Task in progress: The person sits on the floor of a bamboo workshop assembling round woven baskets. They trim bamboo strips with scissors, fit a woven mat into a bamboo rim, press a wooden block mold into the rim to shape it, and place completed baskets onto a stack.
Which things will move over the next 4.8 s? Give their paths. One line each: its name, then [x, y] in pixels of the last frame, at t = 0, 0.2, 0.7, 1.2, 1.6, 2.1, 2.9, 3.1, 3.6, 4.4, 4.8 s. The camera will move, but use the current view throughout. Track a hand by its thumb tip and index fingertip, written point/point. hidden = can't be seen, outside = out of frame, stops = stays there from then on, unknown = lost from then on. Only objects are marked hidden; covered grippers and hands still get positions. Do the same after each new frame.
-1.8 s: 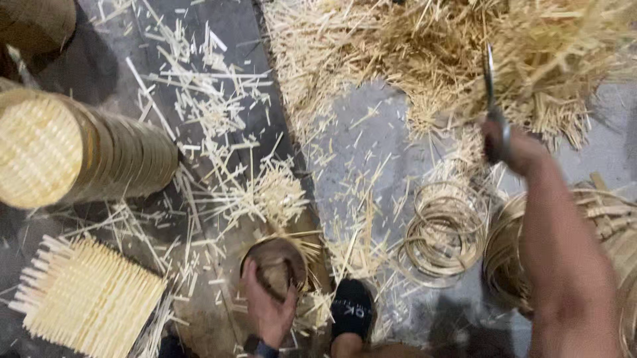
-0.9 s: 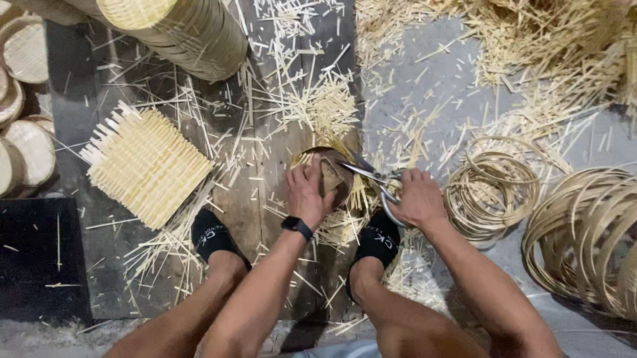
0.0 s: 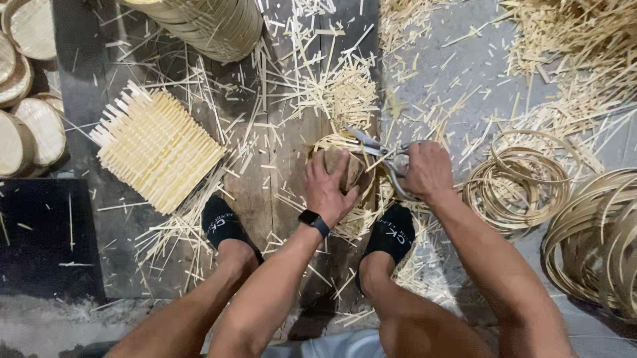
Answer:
metal scissors: [386, 154] [395, 158] [404, 161] [392, 166] [385, 155] [383, 155] [389, 162] [386, 157] [396, 161] [450, 135] [450, 135]
round woven bamboo basket: [340, 159] [339, 159] [333, 161] [334, 167] [339, 170] [335, 169] [335, 167] [336, 168] [334, 172] [347, 179] [343, 176]
left hand: [352, 191]/[345, 150] [343, 194]/[328, 146] [356, 185]/[330, 150] [347, 189]/[326, 149] [332, 196]/[345, 155] [345, 198]/[348, 159] [356, 186]/[330, 144] [353, 192]/[342, 145] [336, 202]/[355, 163] [341, 146]/[337, 144] [316, 149]/[313, 150]
right hand: [405, 170]/[417, 158] [407, 172]/[425, 155] [409, 175]/[433, 161] [399, 174]/[418, 161] [409, 161]/[417, 158] [405, 167]/[414, 158] [398, 166]/[414, 155] [401, 167]/[416, 151] [404, 170]/[412, 157] [373, 171]/[382, 173] [375, 176]/[377, 179]

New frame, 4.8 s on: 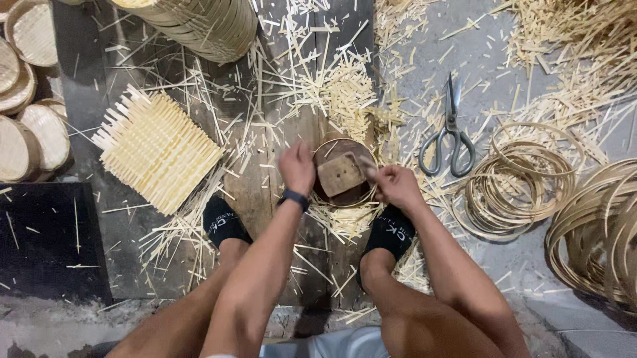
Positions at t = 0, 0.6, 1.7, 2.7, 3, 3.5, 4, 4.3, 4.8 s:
round wooden mold with block handle: [341, 173] [343, 171] [378, 189] [373, 204] [373, 205] [367, 200] [331, 175] [329, 170] hidden
round woven bamboo basket: [343, 173] [343, 173] [313, 163] outside outside outside outside stops
woven bamboo mat: [159, 151] [159, 151] [159, 151] [159, 151] [159, 151] [159, 151] [159, 151] [162, 144] [317, 169]
left hand: [316, 147]/[313, 148] [322, 180]/[322, 178] [288, 137]/[290, 141] outside [177, 1]/[187, 4] [182, 17]/outside [308, 160]/[307, 155] [212, 175]/[194, 154] [328, 209]/[337, 198]
right hand: [375, 172]/[377, 175] [372, 187]/[372, 194] [407, 192]/[385, 178] [401, 204]/[387, 190] [401, 204]/[386, 190] [396, 195]/[379, 185] [368, 169]/[366, 172] [373, 180]/[367, 192] [373, 166]/[372, 170]

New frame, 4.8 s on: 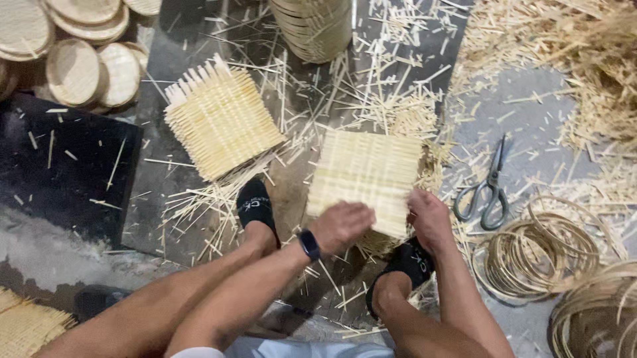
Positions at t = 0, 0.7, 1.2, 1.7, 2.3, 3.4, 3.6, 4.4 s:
woven bamboo mat: [364, 181] [355, 182] [372, 182] [372, 182] [372, 182] [372, 182] [372, 182] [390, 173]
thin bamboo rim hoop: hidden hidden [461, 226] [401, 201] [375, 182] [369, 182] [368, 183] [377, 189]
left hand: [358, 221]/[369, 214] [321, 177]/[308, 161] [387, 153]/[402, 163] [363, 153]/[369, 169] [342, 158]/[341, 152] [340, 169]/[338, 163] [339, 170]/[335, 163] [375, 157]/[375, 153]
right hand: [409, 196]/[405, 199] [459, 201]/[474, 199] [471, 222]/[464, 226] [462, 166]/[449, 193] [409, 182]/[415, 178] [404, 182]/[409, 179] [402, 180]/[407, 176] [341, 215]/[349, 191]

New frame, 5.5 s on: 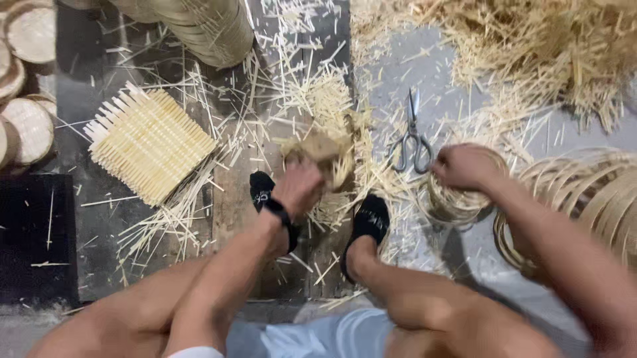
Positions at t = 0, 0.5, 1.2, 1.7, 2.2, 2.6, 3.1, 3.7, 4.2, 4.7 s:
metal scissors: [411, 135] [413, 136] [355, 168] [366, 159] [364, 151] [359, 150] [362, 152] [355, 150] [364, 150] [358, 151]
left hand: [321, 184]/[321, 184] [334, 183]/[307, 154] [328, 184]/[310, 147] [327, 189]/[323, 150] [309, 191]/[321, 151] [317, 177]/[299, 138] [304, 188]/[316, 144] [323, 183]/[311, 144] [325, 179]/[304, 142] [317, 186]/[319, 146]
right hand: [430, 167]/[442, 169] [398, 164]/[411, 164] [352, 188]/[357, 203] [381, 179]/[394, 175] [369, 172]/[382, 160] [364, 169]/[375, 156] [366, 167]/[374, 160] [366, 170]/[379, 163] [370, 163]/[379, 154] [368, 166]/[380, 154]

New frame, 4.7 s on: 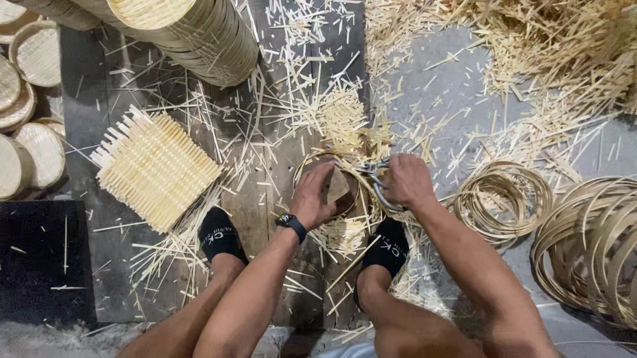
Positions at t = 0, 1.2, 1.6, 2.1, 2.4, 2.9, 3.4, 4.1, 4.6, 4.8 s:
metal scissors: [374, 173] [377, 173] [426, 149] stops
round wooden mold with block handle: [334, 186] [331, 189] [338, 195] [338, 195] [338, 195] [344, 197] [341, 188] [375, 204] [363, 228] [363, 229]
woven bamboo mat: [330, 183] [328, 187] [329, 189] [343, 194] [341, 196] [343, 198] [340, 189] [310, 187] [316, 165] [274, 72]
left hand: [330, 206]/[332, 164] [336, 216]/[346, 202] [308, 164]/[304, 165] [336, 163]/[331, 160] [308, 174]/[304, 176] [314, 192]/[310, 192] [324, 206]/[324, 206] [284, 164]/[288, 173] [315, 200]/[325, 187] [275, 124]/[282, 119]
right hand: [386, 182]/[400, 168] [387, 184]/[398, 171] [413, 174]/[445, 160] [366, 182]/[375, 188] [447, 147]/[426, 154] [372, 195]/[374, 203] [367, 200]/[365, 209] [387, 208]/[378, 197] [377, 229]/[368, 217] [381, 226]/[371, 216]

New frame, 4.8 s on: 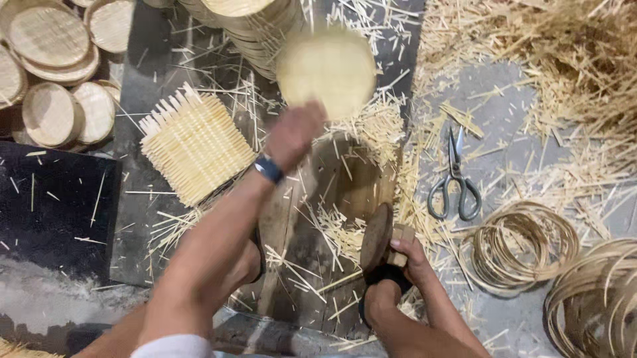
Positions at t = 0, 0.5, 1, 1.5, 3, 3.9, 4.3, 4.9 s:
round wooden mold with block handle: [384, 240] [387, 237] [362, 198] [348, 192] hidden hidden hidden hidden
woven bamboo mat: [326, 75] outside outside stops
woven bamboo mat: [197, 145] [197, 145] [197, 145] [197, 142] [353, 190] stops
thin bamboo rim hoop: hidden hidden hidden hidden hidden [424, 279] [394, 286] [366, 218]
left hand: [313, 124]/[320, 121] [251, 20]/[257, 18] [345, 182]/[349, 180] [234, 171]/[219, 145] [290, 177]/[275, 163] [392, 202]/[408, 209] [365, 173]/[361, 220] [341, 164]/[344, 181]
right hand: [396, 243]/[386, 231] [403, 243]/[391, 236] [404, 201]/[384, 193] [391, 213]/[383, 225] [502, 222]/[522, 221] [417, 234]/[422, 216] [369, 228]/[374, 221] [429, 177]/[422, 206]

